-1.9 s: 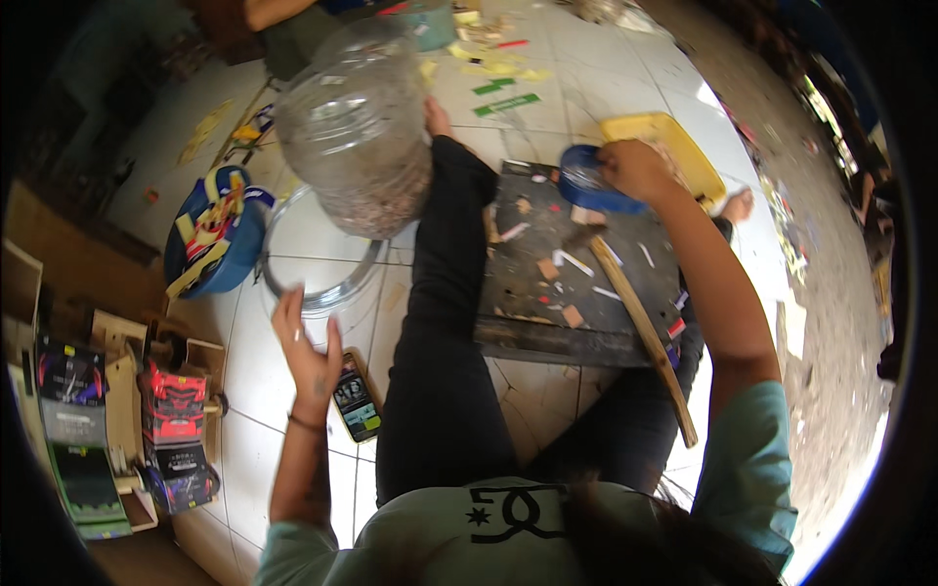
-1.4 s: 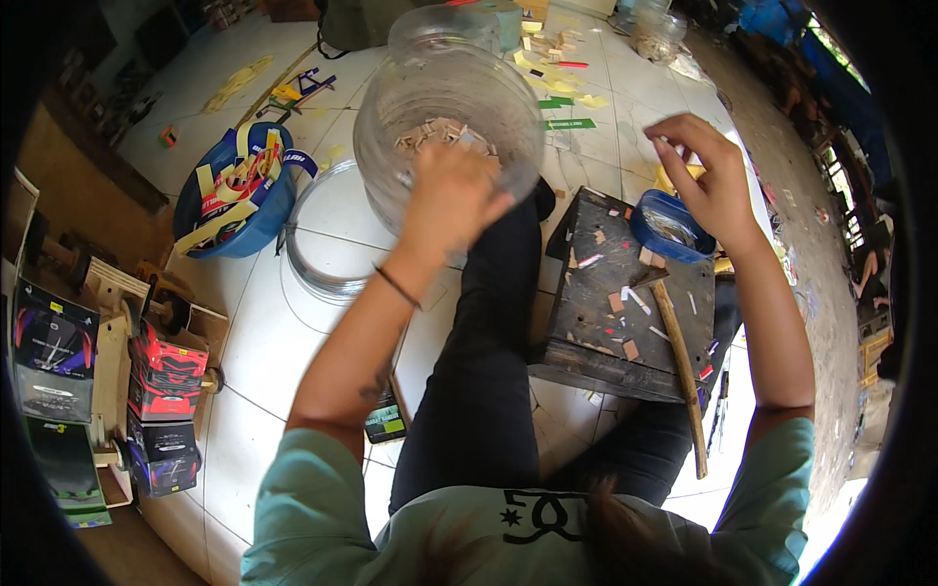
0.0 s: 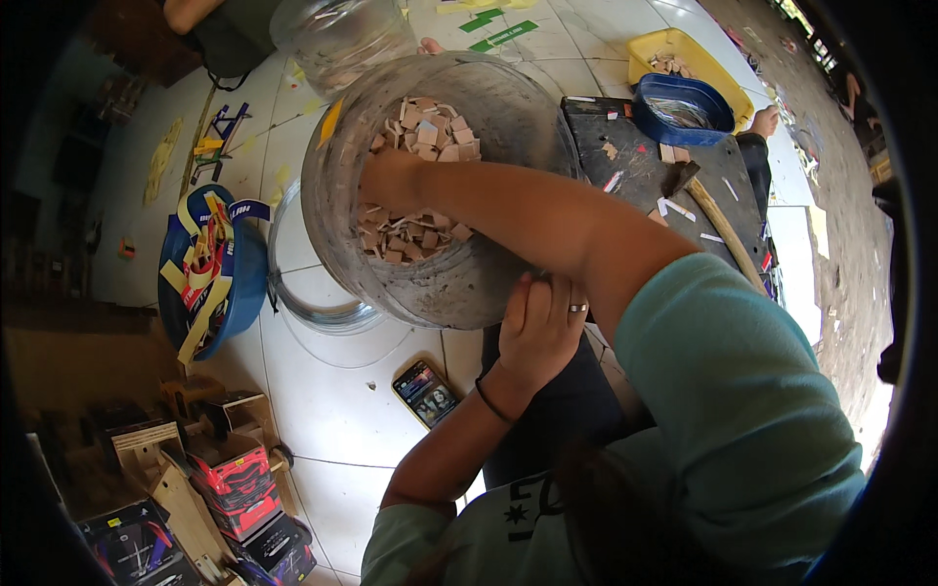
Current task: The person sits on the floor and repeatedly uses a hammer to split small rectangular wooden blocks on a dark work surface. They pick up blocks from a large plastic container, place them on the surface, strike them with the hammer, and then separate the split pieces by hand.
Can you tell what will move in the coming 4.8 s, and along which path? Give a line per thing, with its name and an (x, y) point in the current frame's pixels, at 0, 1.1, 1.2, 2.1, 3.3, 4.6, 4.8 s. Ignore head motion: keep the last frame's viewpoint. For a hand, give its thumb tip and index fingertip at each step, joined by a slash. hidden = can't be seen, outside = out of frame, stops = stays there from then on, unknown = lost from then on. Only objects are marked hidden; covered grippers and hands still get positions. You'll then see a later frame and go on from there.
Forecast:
large clear plastic container: (437, 190) (397, 125) (391, 115) (378, 102) (383, 143) stops
handful of small wooden squares: (378, 190) (673, 129) (674, 146) (662, 196) stops
small wooden square: hidden hidden hidden hidden (646, 266) (669, 281) (669, 280)
left hand: (568, 292)/(566, 274) (503, 190)/(470, 182) (480, 154)/(443, 147) (460, 106)/(409, 54) (653, 267)/(650, 254) (667, 288)/(662, 283) (667, 288)/(664, 283)
right hand: (388, 210)/(344, 198) (639, 125)/(615, 118) (653, 154)/(636, 141) (645, 156)/(619, 146) (644, 90)/(643, 88) (698, 277)/(697, 267) (697, 278)/(699, 266)

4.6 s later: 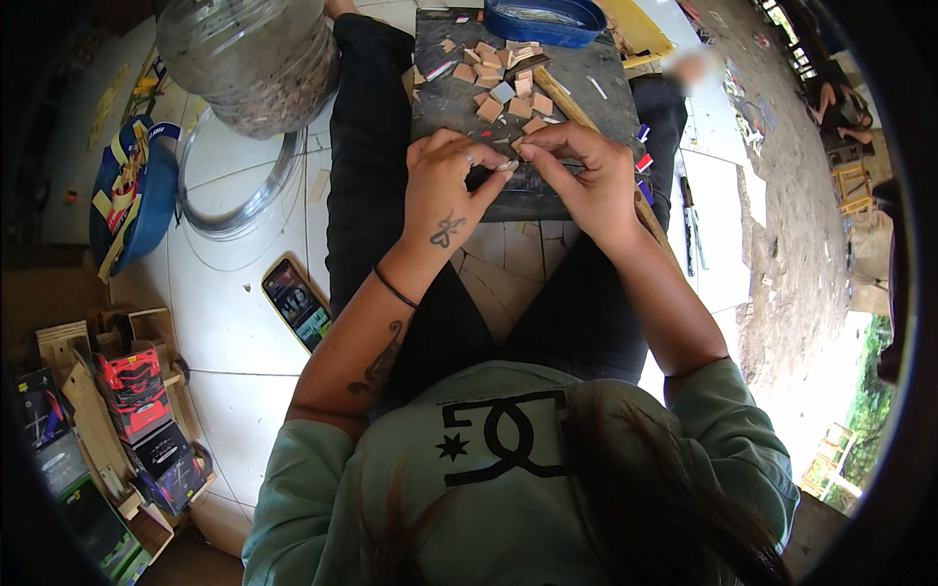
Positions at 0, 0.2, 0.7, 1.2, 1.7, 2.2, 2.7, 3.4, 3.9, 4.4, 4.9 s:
wooden-handled hammer: (604, 144) (604, 144) (604, 144) (608, 131) (681, 156) (645, 168) (618, 191) (626, 206) (645, 190) (650, 166) (684, 183)
small wooden square: (507, 166) (507, 165) (506, 155) hidden hidden hidden hidden hidden hidden (515, 176) (530, 181)
short metal wire pin: (517, 155) (517, 155) (510, 150) (524, 149) (525, 123) (517, 136) (510, 149) (509, 148) (507, 146) (522, 166) (541, 169)
left hand: (505, 173)/(499, 167) (506, 174)/(501, 167) (511, 164)/(507, 160) (523, 160)/(514, 156) (535, 154)/(533, 154) (530, 156)/(531, 153) (513, 154)/(507, 156) (511, 153)/(502, 156) (508, 154)/(501, 152) (524, 178)/(515, 183) (537, 181)/(540, 192)
right hand: (528, 151)/(526, 140) (528, 153)/(529, 140) (524, 159)/(527, 141) (649, 209)/(649, 170) (704, 262)/(698, 232) (672, 272)/(672, 229) (667, 309)/(669, 258) (670, 315)/(676, 271) (674, 294)/(685, 250) (609, 195)/(625, 157) (547, 161)/(544, 161)

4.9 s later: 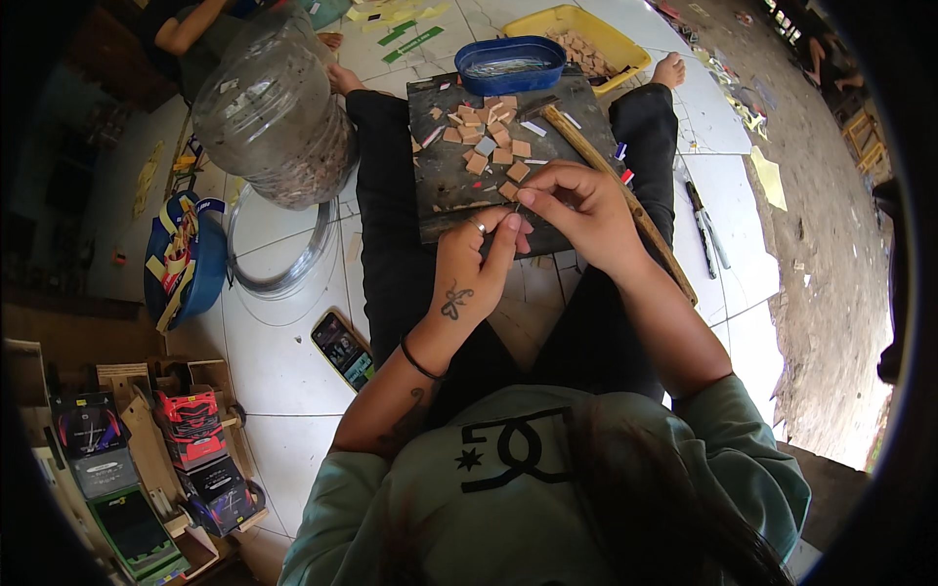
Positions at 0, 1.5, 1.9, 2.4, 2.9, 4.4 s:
wooden-handled hammer: (624, 193) (624, 193) (624, 193) (610, 186) (592, 228) (594, 245)
small wooden square: (511, 218) (510, 207) (486, 199) stops
short metal wire pin: (517, 207) (518, 194) (485, 187) (488, 192) stops
left hand: (516, 217)/(524, 226) (506, 204)/(527, 216) (492, 209)/(491, 198) stops
right hand: (518, 199)/(519, 200) (520, 187)/(524, 195) (488, 183)/(499, 179) (618, 221)/(641, 177) (664, 325)/(657, 285) (676, 331)/(669, 284)

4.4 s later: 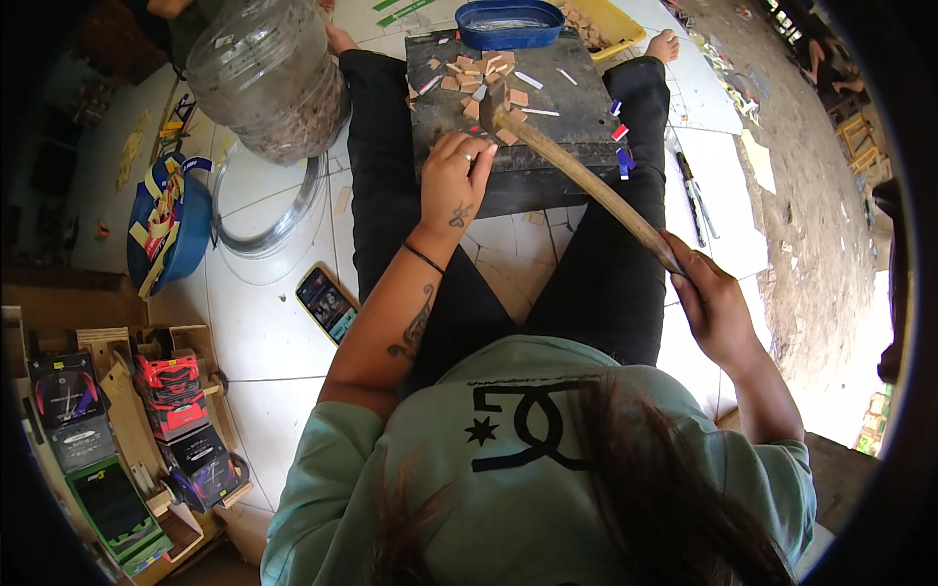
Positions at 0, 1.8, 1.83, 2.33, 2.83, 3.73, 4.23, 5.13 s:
wooden-handled hammer: (594, 183) (610, 130) stops
small wooden square: hidden (456, 76) (457, 76) (469, 84) (495, 154) (486, 147) (498, 154) (491, 143)
short metal wire pin: hidden hidden hidden (498, 31) (521, 67) (505, 127) (506, 137) (522, 116)
left hand: (492, 150)/(486, 151) (463, 84)/(451, 65) (464, 84)/(454, 66) (471, 93)/(467, 83) (496, 160)/(491, 150) (496, 158)/(493, 145) (498, 162)/(493, 155) (491, 148)/(488, 133)
right hand: (675, 278)/(667, 229) (515, 29)/(503, 20) (511, 32)/(501, 25) (501, 25)/(502, 24) (522, 56)/(519, 61) (510, 128)/(514, 125) (516, 132)/(518, 128) (525, 122)/(528, 121)

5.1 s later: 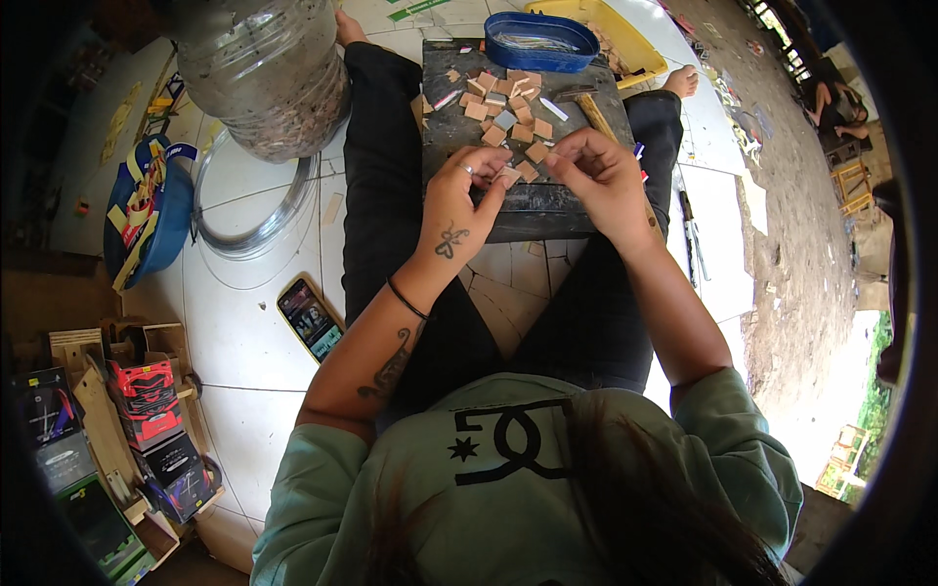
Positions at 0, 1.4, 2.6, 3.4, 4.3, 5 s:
wooden-handled hammer: (627, 174) (627, 174) (630, 196) (639, 190) stops
small wooden square: (507, 176) (514, 172) (510, 172) (532, 199) (544, 201) (507, 179)
short metal wire pin: (545, 152) (516, 166) hidden (541, 189) (550, 188) (511, 172)
left hand: (506, 181)/(506, 165) (516, 184)/(512, 179) (515, 182)/(511, 183) (539, 211)/(533, 206) (541, 204)/(548, 218) (512, 183)/(511, 176)
right hand: (548, 159)/(551, 158) (529, 177)/(534, 161) (671, 302)/(671, 256) (552, 199)/(552, 189) (563, 172)/(554, 188) (521, 171)/(524, 166)

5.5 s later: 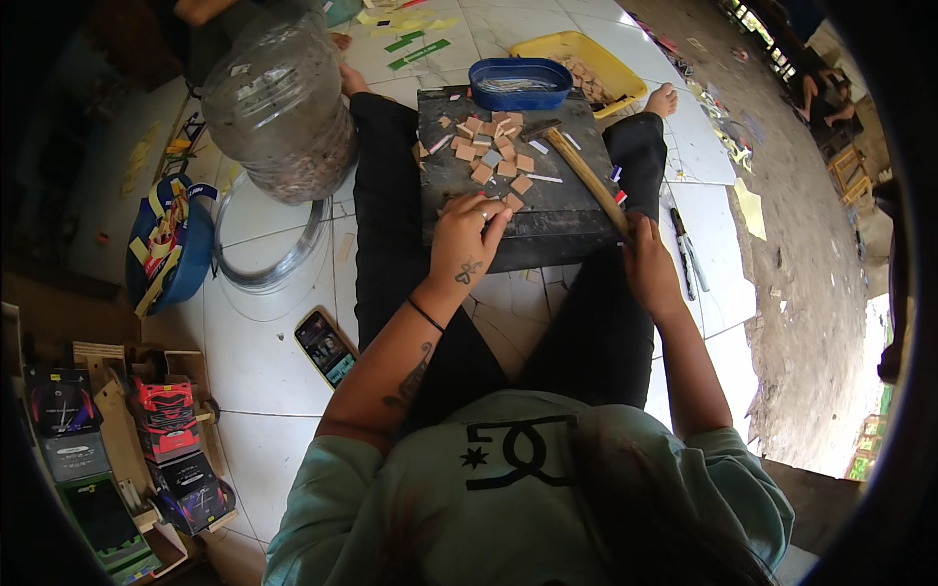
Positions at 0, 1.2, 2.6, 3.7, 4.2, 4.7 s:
wooden-handled hammer: (605, 198) (594, 244) (598, 252) (596, 259) (588, 257) (605, 250)
small wooden square: (498, 209) (499, 208) (494, 230) (490, 231) stops
short metal wire pin: (501, 202) hidden (512, 219) (514, 224) (512, 224) (514, 232)
left hand: (508, 211)/(504, 208) (507, 211)/(505, 212) (499, 235)/(501, 221) (495, 235)/(497, 225) (493, 232)/(495, 221) (495, 242)/(493, 223)
right hand: (623, 247)/(631, 214) (654, 326)/(650, 281) (636, 326)/(636, 287) (633, 335)/(629, 291) (634, 336)/(628, 290) (640, 327)/(639, 284)

